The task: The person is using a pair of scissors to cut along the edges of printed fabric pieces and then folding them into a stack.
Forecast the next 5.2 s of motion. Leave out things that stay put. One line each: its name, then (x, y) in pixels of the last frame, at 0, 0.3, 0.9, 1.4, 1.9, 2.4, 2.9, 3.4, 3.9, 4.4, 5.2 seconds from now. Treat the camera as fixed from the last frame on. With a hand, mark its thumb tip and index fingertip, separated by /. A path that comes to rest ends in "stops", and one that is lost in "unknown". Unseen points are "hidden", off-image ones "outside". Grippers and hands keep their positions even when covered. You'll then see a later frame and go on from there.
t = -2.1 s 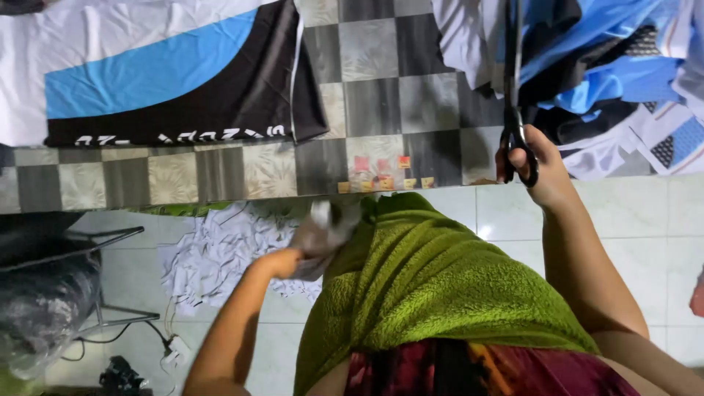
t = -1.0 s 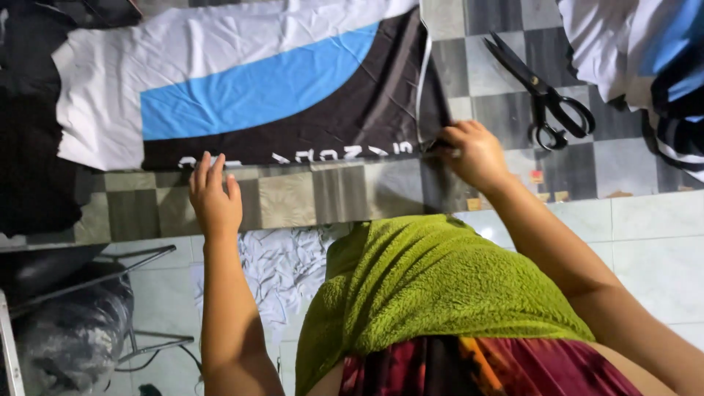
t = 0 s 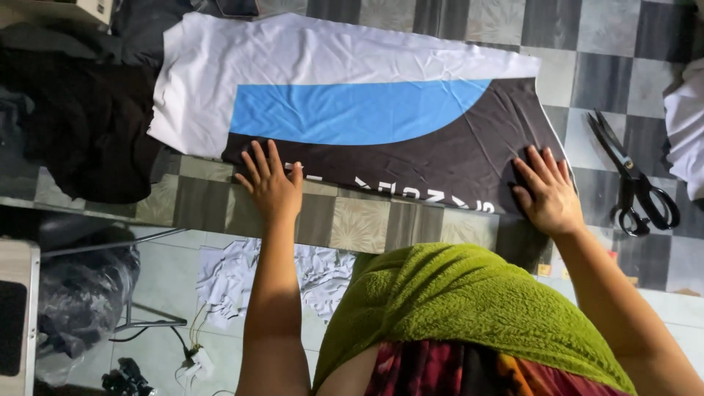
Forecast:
blue, black and white printed fabric piece: (352, 117) (353, 121) (376, 135) (420, 152) (455, 151) (444, 124) (438, 113) (438, 115) (445, 114) (450, 113) (445, 116)
left hand: (297, 163)/(269, 141) (292, 163)/(267, 139) (508, 277)/(529, 255) (569, 276)/(585, 264) (597, 270)/(590, 251) (545, 127)/(539, 126) (533, 128)/(532, 129) (541, 125)/(540, 127) (538, 118)/(554, 105) (548, 115)/(564, 112) (546, 115)/(562, 105)
right hand: (516, 189)/(518, 159) (507, 210)/(510, 180) (549, 229)/(549, 207) (628, 221)/(623, 210) (604, 129)/(594, 122) (597, 97)/(590, 92) (572, 105)/(573, 102) (566, 102)/(561, 101) (578, 96)/(575, 97) (570, 102)/(569, 101) (558, 117)/(557, 111)

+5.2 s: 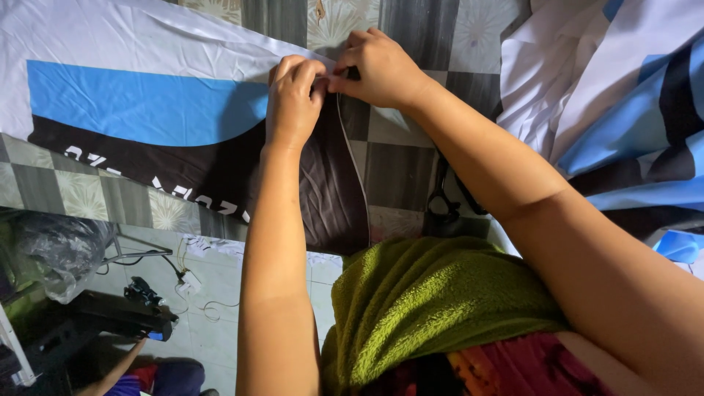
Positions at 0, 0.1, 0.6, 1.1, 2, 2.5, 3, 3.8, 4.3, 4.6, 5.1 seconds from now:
blue, black and white printed fabric piece: (154, 109) (155, 110) (156, 110) (153, 110) (183, 140) (199, 156) (156, 133) (165, 130) (171, 113) (177, 107) (175, 107)
left hand: (316, 85)/(321, 74) (318, 83)/(323, 71) (300, 85)/(316, 59) (301, 79)/(317, 52) (282, 217)/(282, 208) (333, 258)/(334, 251) (338, 262)/(342, 259) (329, 147)/(332, 142) (333, 75)/(342, 71) stops
right hand: (328, 88)/(336, 77) (325, 84)/(336, 77) (337, 75)/(342, 71) (338, 78)/(345, 71) unknown

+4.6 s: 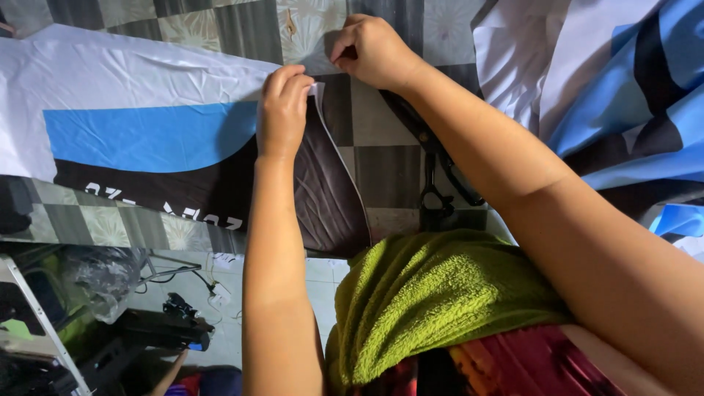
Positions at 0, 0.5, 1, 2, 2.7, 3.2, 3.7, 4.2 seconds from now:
blue, black and white printed fabric piece: (163, 135) (161, 135) (155, 149) (159, 176) (147, 158) (169, 126) (178, 111) (181, 140)
left hand: (305, 84)/(310, 81) (305, 83)/(312, 85) (251, 156)/(236, 142) (300, 243)/(259, 230) (105, 154)/(69, 141) (125, 90)/(89, 61) (139, 54)/(92, 10) (236, 214)/(205, 188)
right hand: (340, 61)/(331, 62) (340, 61)/(330, 62) (317, 77)/(315, 78) (291, 181)/(263, 139) (227, 183)/(200, 144) (256, 181)/(244, 139) (239, 183)/(249, 145) (292, 214)/(299, 169)

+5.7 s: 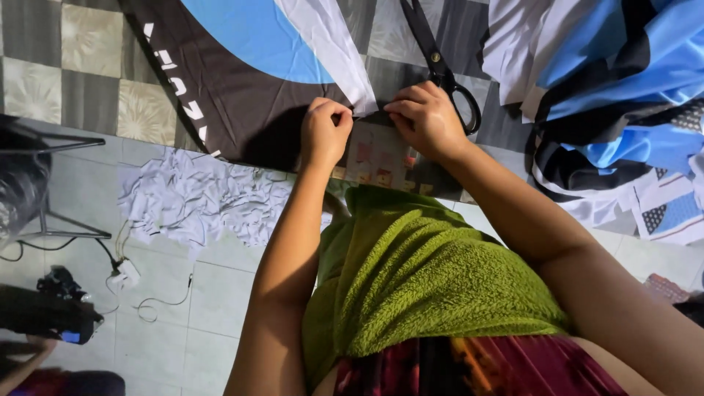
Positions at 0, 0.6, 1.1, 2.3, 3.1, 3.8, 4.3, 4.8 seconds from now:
blue, black and white printed fabric piece: (259, 27) (248, 36) (250, 38) (256, 40) (255, 33) (245, 31) (228, 26) (211, 18)
left hand: (348, 115)/(346, 116) (356, 117)/(349, 114) (347, 117)/(347, 117) (318, 172)/(326, 154) (318, 169)/(324, 150) (297, 166)/(292, 156) (181, 173)/(185, 159) (274, 127)/(262, 125)
right hand: (390, 115)/(391, 110) (358, 106)/(361, 102) (365, 117)/(347, 83) (370, 106)/(366, 106) (373, 108)/(367, 106) (337, 120)/(335, 120) (333, 51)/(320, 63) (296, 35)/(284, 40)

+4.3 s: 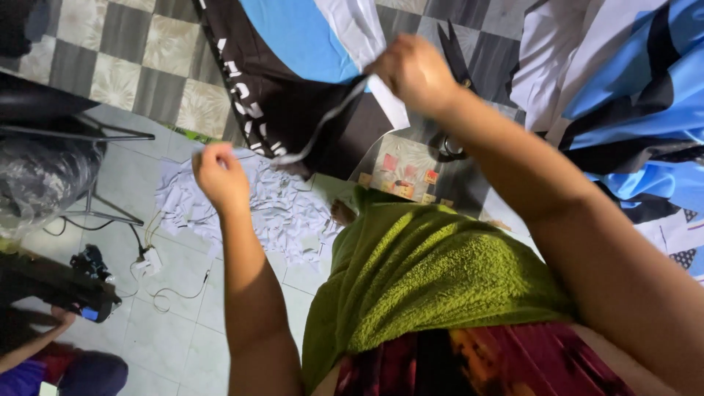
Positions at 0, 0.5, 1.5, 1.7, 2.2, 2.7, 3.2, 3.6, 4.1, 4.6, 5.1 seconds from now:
blue, black and white printed fabric piece: (288, 33) (276, 25) (61, 30) (229, 12) (290, 35) (297, 42) (299, 47) (298, 48) (290, 34) outside outside
left hand: (226, 157)/(232, 145) (313, 126)/(302, 124) (62, 58)/(28, 21) (181, 144)/(178, 110) (273, 189)/(278, 176) (297, 200)/(289, 197) (285, 206)/(283, 199) (284, 211)/(286, 201) (310, 199)/(297, 184) (273, 48)/(266, 26) outside
right hand: (376, 60)/(363, 70) (345, 43)/(334, 47) (368, 1)/(357, 18) (385, 1)/(377, 20) (381, 95)/(380, 96) (395, 114)/(395, 112) (399, 119)/(396, 115) (402, 123)/(395, 125) (398, 123)/(398, 127) (371, 108)/(365, 104) (371, 123)/(359, 111)

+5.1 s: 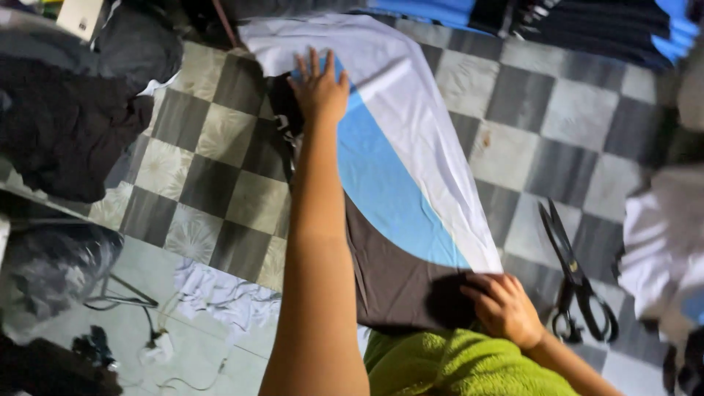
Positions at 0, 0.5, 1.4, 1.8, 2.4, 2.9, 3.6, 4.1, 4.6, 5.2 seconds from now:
blue, black and white printed fabric piece: (380, 165) (374, 143) (362, 144) (357, 143) (377, 157) (385, 153) (392, 153) (395, 148) (392, 152) (391, 153)
left hand: (343, 74)/(331, 53) (348, 56)/(324, 30) (300, 55)/(275, 49) (284, 60)/(269, 41) (408, 79)/(424, 77) (406, 61)/(410, 65) (350, 73)/(367, 79) (381, 56)/(392, 54) (341, 80)/(355, 80) (337, 79)/(343, 86)
right hand: (477, 302)/(463, 287) (479, 300)/(468, 286) (471, 296)/(463, 285) (474, 296)/(465, 281) (490, 274)/(488, 264) (461, 194)/(473, 194) (453, 206)/(454, 212) (469, 199)/(472, 205) (453, 209)/(448, 213) (452, 216)/(443, 215)

